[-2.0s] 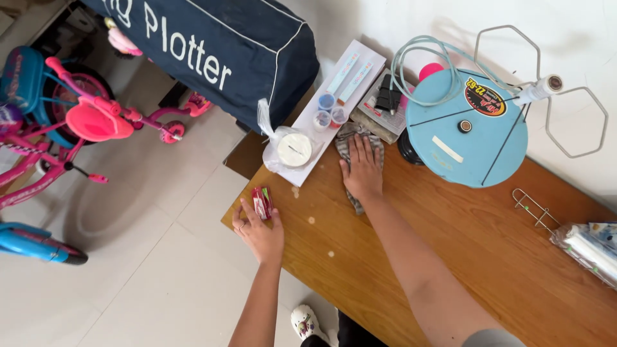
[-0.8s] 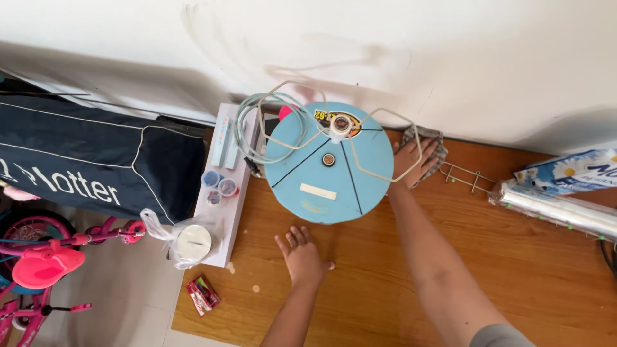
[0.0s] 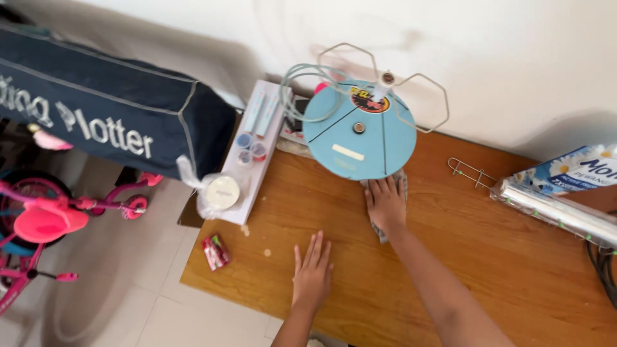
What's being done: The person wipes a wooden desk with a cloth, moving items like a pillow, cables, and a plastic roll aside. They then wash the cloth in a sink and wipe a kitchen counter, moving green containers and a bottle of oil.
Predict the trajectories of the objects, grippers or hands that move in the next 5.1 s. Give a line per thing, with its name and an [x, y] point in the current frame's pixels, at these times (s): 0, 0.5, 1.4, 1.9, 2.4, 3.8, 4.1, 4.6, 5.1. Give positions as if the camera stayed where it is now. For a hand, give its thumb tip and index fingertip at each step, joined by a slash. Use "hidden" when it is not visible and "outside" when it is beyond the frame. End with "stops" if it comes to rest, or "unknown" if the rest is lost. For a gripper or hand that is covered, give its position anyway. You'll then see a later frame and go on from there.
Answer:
striped grey-brown cloth: [388, 202] [288, 255] [475, 322] [296, 304] [540, 292] [424, 245] [332, 301] [537, 318] outside
left hand: [331, 262]/[329, 241] [260, 345]/[261, 324] outside outside outside outside outside outside outside
right hand: [367, 190]/[369, 177] [276, 277]/[273, 254] [444, 317]/[480, 312] [291, 333]/[282, 307] [523, 295]/[530, 276] [393, 265]/[405, 235] outside/[313, 311] [522, 342]/[520, 315] outside/[511, 333]

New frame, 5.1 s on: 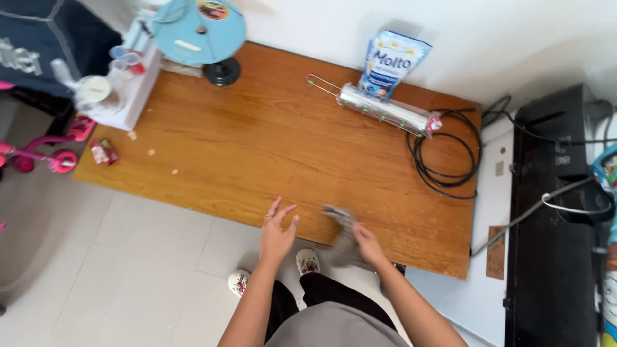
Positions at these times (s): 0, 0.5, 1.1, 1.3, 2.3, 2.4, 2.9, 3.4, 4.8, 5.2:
striped grey-brown cloth: [341, 234] [247, 231] [178, 338] outside outside outside outside outside outside outside
left hand: [295, 216]/[294, 204] [229, 235]/[226, 228] outside outside outside outside outside outside outside outside
right hand: [364, 229]/[359, 221] [274, 190]/[244, 201] [176, 311]/[176, 306] [150, 312]/[151, 311] outside outside outside outside outside outside

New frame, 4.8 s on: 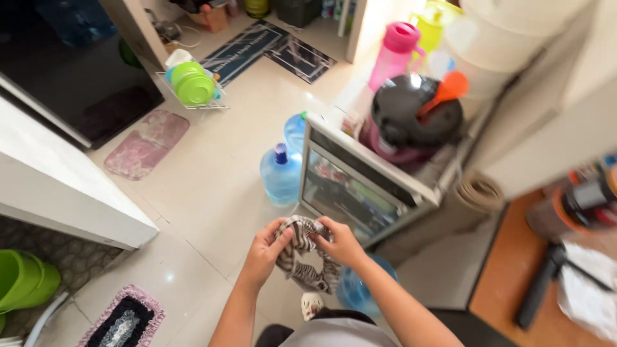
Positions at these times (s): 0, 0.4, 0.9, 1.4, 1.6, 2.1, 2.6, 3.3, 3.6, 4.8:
striped grey-brown cloth: [305, 249] [253, 173] [193, 110] [200, 53] [208, 39] outside outside outside outside outside
left hand: [293, 229]/[300, 224] [227, 177]/[233, 172] [150, 101]/[158, 103] [170, 41]/[174, 47] [186, 15]/[193, 19] outside outside outside outside outside
right hand: [314, 236]/[312, 221] [286, 152]/[287, 148] [218, 82]/[219, 85] [227, 35]/[232, 35] [230, 30]/[234, 37] outside/[232, 1] outside outside outside outside

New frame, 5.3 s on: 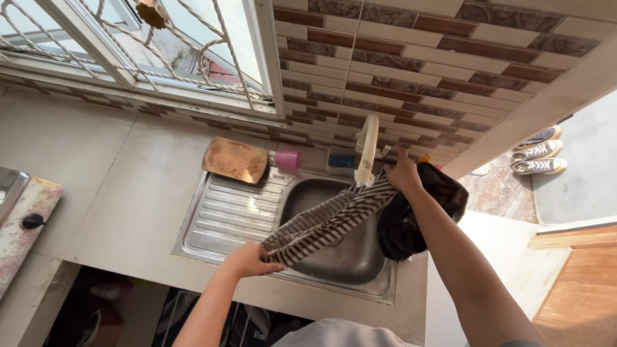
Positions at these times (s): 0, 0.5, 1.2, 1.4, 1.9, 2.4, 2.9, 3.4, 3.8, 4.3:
striped grey-brown cloth: [326, 224] [332, 213] [342, 232] [359, 228] [349, 209] [348, 198] [359, 214] [348, 203] [360, 206] [353, 214]
left hand: [282, 269]/[265, 271] [287, 243]/[286, 239] [343, 214]/[346, 215] [360, 203]/[361, 204] [343, 198]/[339, 192] [338, 183]/[337, 190] [360, 213]/[358, 204] [354, 212]/[347, 182] [359, 209]/[342, 215] [354, 206]/[352, 205]
right hand: [385, 168]/[397, 149] [384, 164]/[393, 148] [367, 198]/[372, 182] [372, 204]/[372, 198] [356, 201]/[361, 202] [346, 190]/[352, 191] [373, 185]/[367, 184] [348, 191]/[351, 184] [370, 179]/[366, 177] [363, 217]/[371, 214]

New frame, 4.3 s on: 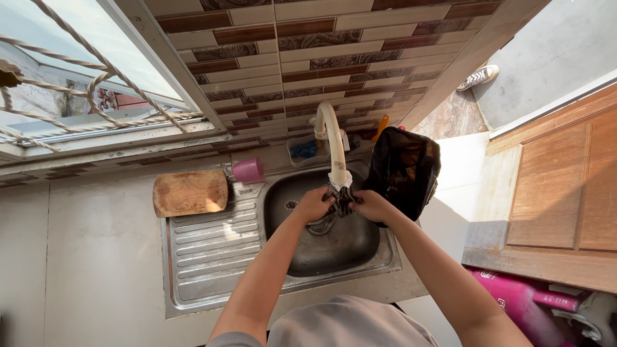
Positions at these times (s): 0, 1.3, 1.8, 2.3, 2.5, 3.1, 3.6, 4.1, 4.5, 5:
striped grey-brown cloth: [337, 203] [331, 200] [324, 201] [331, 202] [330, 200] [338, 199] [332, 211] [330, 212] [331, 212] [336, 212]
left hand: [336, 198]/[332, 195] [333, 190]/[316, 184] [326, 199]/[310, 193] [320, 203]/[315, 192] [323, 189]/[325, 184] [344, 208]/[336, 208] [316, 192]/[316, 207] [323, 195]/[313, 206] [317, 215]/[313, 212] [321, 207]/[325, 194]
right hand: [349, 203]/[354, 195] [330, 194]/[338, 184] [330, 193]/[335, 191] [339, 202]/[344, 197] [337, 200]/[347, 202] [348, 190]/[347, 190] [347, 193]/[345, 187] [331, 194]/[335, 207] [323, 216]/[325, 211] [318, 223]/[322, 218]

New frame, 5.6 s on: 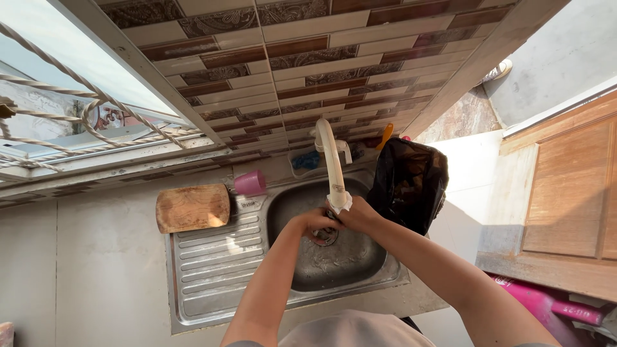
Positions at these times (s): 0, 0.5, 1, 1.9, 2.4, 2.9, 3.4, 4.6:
striped grey-brown cloth: [330, 224] [341, 215] [329, 211] [324, 215] [327, 212] [339, 230] [333, 221] [345, 232]
left hand: [346, 229]/[337, 214] [345, 222]/[336, 196] [324, 216]/[324, 204] [305, 199]/[316, 207] [318, 192]/[331, 204] [341, 201]/[339, 192] [331, 209]/[328, 209] [337, 209]/[339, 207]
right hand: [330, 207]/[332, 204] [335, 229]/[343, 203] [344, 210]/[339, 199] [324, 217]/[325, 191] [334, 220]/[325, 205] [334, 219]/[334, 216] [327, 227]/[324, 215] [332, 225]/[325, 226]

